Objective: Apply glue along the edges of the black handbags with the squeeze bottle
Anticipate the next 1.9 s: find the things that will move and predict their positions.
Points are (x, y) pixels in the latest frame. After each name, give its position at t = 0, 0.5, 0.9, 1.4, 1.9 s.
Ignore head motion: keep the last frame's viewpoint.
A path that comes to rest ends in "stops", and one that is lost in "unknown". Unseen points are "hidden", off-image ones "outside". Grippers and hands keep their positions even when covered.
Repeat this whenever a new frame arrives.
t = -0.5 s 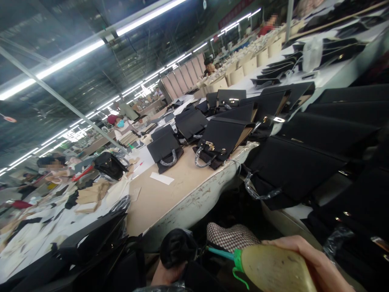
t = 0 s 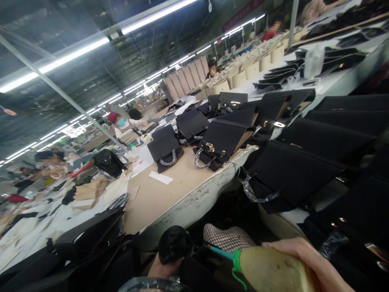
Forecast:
yellow glue squeeze bottle with green nozzle: hidden (282, 242) (270, 238) (273, 243) (289, 264)
black handbag with plastic-wrapped handles: hidden (199, 279) (208, 286) (208, 291) outside

